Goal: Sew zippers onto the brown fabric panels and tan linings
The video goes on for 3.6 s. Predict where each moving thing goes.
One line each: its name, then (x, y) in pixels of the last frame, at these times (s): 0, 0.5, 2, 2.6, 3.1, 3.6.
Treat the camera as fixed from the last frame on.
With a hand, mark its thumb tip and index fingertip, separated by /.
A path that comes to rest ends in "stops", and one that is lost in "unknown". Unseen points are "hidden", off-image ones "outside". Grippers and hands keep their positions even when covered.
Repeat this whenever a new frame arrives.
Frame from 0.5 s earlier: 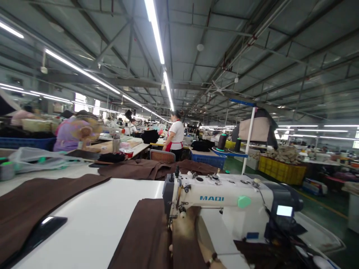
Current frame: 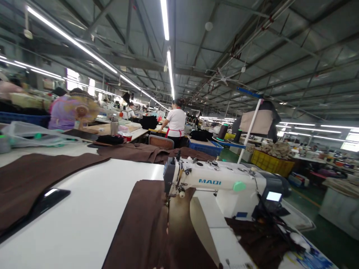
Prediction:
brown fabric panel with zipper and tan lining: hidden (169, 211) (175, 214) (174, 214) (166, 217) (168, 219)

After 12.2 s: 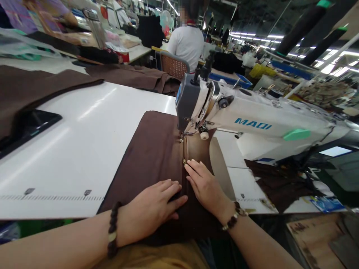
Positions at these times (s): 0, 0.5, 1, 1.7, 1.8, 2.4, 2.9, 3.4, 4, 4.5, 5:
brown fabric panel with zipper and tan lining: (168, 172) (168, 171) (169, 169) (168, 166) (168, 164) (168, 157) (169, 153) stops
left hand: (178, 216)/(188, 200) (183, 216)/(190, 198) (184, 214)/(191, 197) (180, 192)/(187, 180) (179, 188)/(188, 177) (179, 168)/(186, 161) (179, 168)/(183, 159) (179, 167)/(183, 158) (180, 166)/(182, 157) (181, 165)/(181, 156) (179, 168)/(181, 160)
right hand: (190, 176)/(184, 166) (191, 176)/(185, 165) (191, 174)/(185, 164) (188, 159)/(183, 150) (188, 157)/(183, 149) (187, 147)/(184, 139) (187, 148)/(185, 140) (185, 151)/(187, 141) (183, 149)/(184, 143) (184, 148)/(184, 142) (184, 149)/(183, 139)

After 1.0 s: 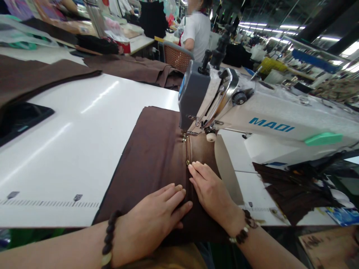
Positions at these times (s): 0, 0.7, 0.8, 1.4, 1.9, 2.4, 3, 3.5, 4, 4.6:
brown fabric panel with zipper and tan lining: (169, 172) (168, 168) (168, 166) (169, 158) (170, 153) stops
left hand: (185, 224)/(193, 204) (181, 198)/(190, 184) (181, 193)/(190, 181) (181, 171)/(189, 163) (180, 171)/(186, 161) (180, 170)/(185, 159) (182, 170)/(185, 158) (183, 169)/(183, 158) (180, 171)/(184, 162) (181, 173)/(185, 163)
right hand: (194, 178)/(187, 166) (191, 161)/(186, 151) (190, 158)/(186, 149) (190, 147)/(186, 138) (189, 148)/(188, 139) (188, 151)/(190, 140) (185, 149)/(187, 143) (187, 149)/(186, 141) (187, 149)/(186, 138) (186, 148)/(186, 138)

